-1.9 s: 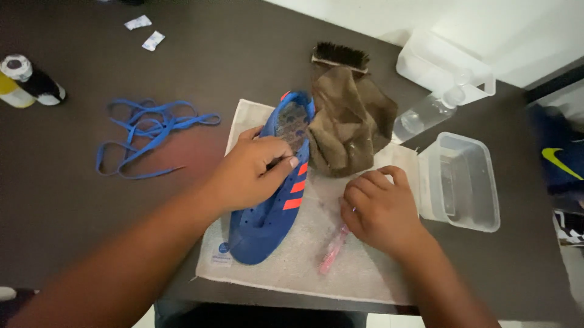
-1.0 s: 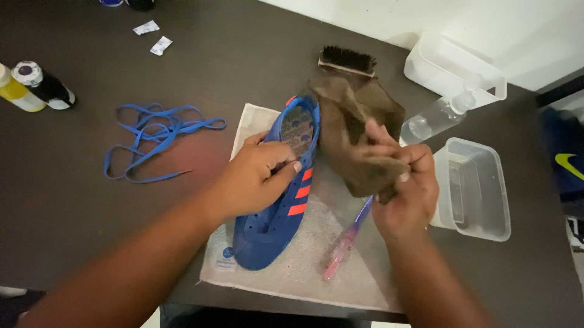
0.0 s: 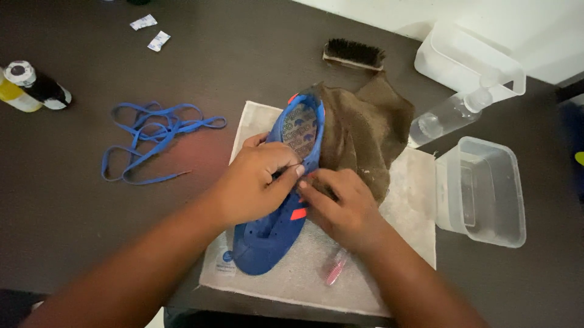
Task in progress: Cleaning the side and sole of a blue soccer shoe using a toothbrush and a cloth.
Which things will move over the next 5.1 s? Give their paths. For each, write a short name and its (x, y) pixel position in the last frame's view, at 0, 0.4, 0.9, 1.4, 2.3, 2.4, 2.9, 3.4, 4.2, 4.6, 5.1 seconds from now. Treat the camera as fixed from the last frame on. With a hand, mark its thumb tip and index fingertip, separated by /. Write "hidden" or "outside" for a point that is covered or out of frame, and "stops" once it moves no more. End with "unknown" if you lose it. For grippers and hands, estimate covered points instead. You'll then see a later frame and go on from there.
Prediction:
brown cloth: (362, 137) (362, 137) (360, 137) (358, 141) (350, 142) (348, 141) (350, 141) (352, 138) stops
left hand: (301, 161)/(294, 179) (299, 164)/(292, 180) (300, 168)/(291, 180) (298, 168)/(290, 179) (291, 172)/(284, 177) (290, 173)/(289, 173) (290, 172)/(284, 178) (292, 175)/(283, 186) (292, 171)/(282, 174) (290, 165)/(281, 172) (290, 163)/(276, 177)
right hand: (303, 193)/(296, 186) (310, 192)/(305, 187) (305, 205)/(296, 199) (292, 214)/(288, 215) (283, 230)/(274, 232) (279, 235)/(273, 235) (289, 221)/(279, 226) (294, 206)/(283, 210) (306, 194)/(288, 195) (308, 184)/(291, 183) (299, 197)/(281, 199)

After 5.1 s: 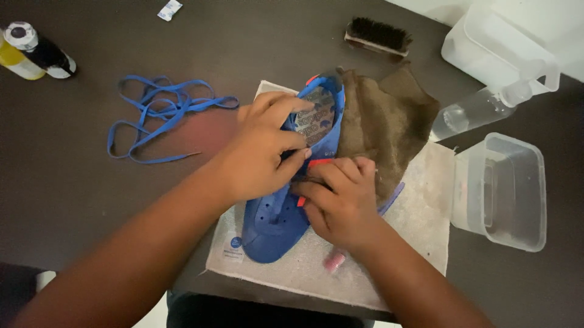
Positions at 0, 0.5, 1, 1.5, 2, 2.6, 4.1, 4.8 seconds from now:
right hand: (314, 188)/(295, 189) (303, 212)/(291, 212) (298, 217)/(289, 218) (294, 218)/(284, 218) (312, 195)/(296, 202) (326, 175)/(309, 178) (300, 212)/(287, 213) (297, 222)/(284, 224)

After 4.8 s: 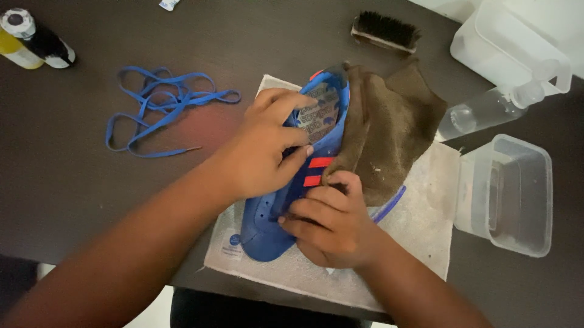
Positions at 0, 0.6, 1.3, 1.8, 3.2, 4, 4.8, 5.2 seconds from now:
left hand: (309, 147)/(295, 158) (309, 147)/(290, 160) (309, 147)/(295, 156) (308, 146)/(292, 159) (309, 148)/(297, 157) (310, 150)/(302, 148) (310, 146)/(300, 150) (308, 148)/(296, 157)
right hand: (297, 221)/(284, 223) (301, 209)/(284, 211) (310, 200)/(292, 204) (311, 188)/(294, 195) (312, 174)/(306, 176) (306, 187)/(308, 182) (294, 211)/(293, 210) (291, 214)/(289, 221)

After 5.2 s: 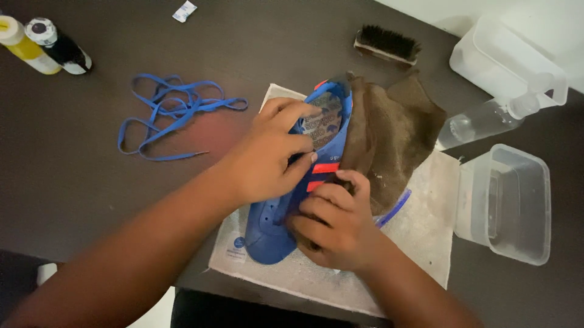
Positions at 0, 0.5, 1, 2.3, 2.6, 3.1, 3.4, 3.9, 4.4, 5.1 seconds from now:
right hand: (296, 217)/(294, 224) (294, 224)/(295, 226) (305, 211)/(302, 215) (318, 176)/(311, 178) (317, 173)/(310, 177) (309, 185)/(306, 193) (304, 196)/(300, 203) (296, 212)/(291, 219) (290, 218)/(291, 228) (299, 205)/(297, 207)

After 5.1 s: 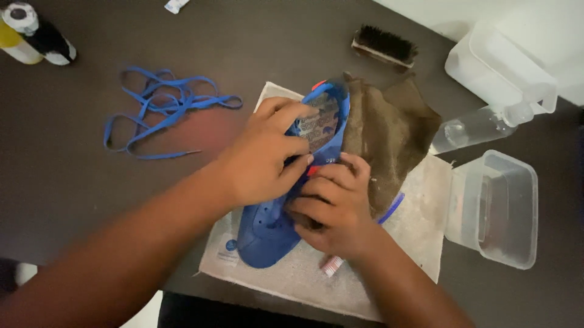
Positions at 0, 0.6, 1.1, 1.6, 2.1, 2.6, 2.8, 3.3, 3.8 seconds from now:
right hand: (293, 207)/(290, 210) (300, 188)/(301, 190) (315, 174)/(306, 180) (308, 181)/(299, 185) (302, 192)/(303, 197) (293, 210)/(292, 213) (292, 213)/(291, 219) (290, 226)/(284, 233) (282, 232)/(283, 236)

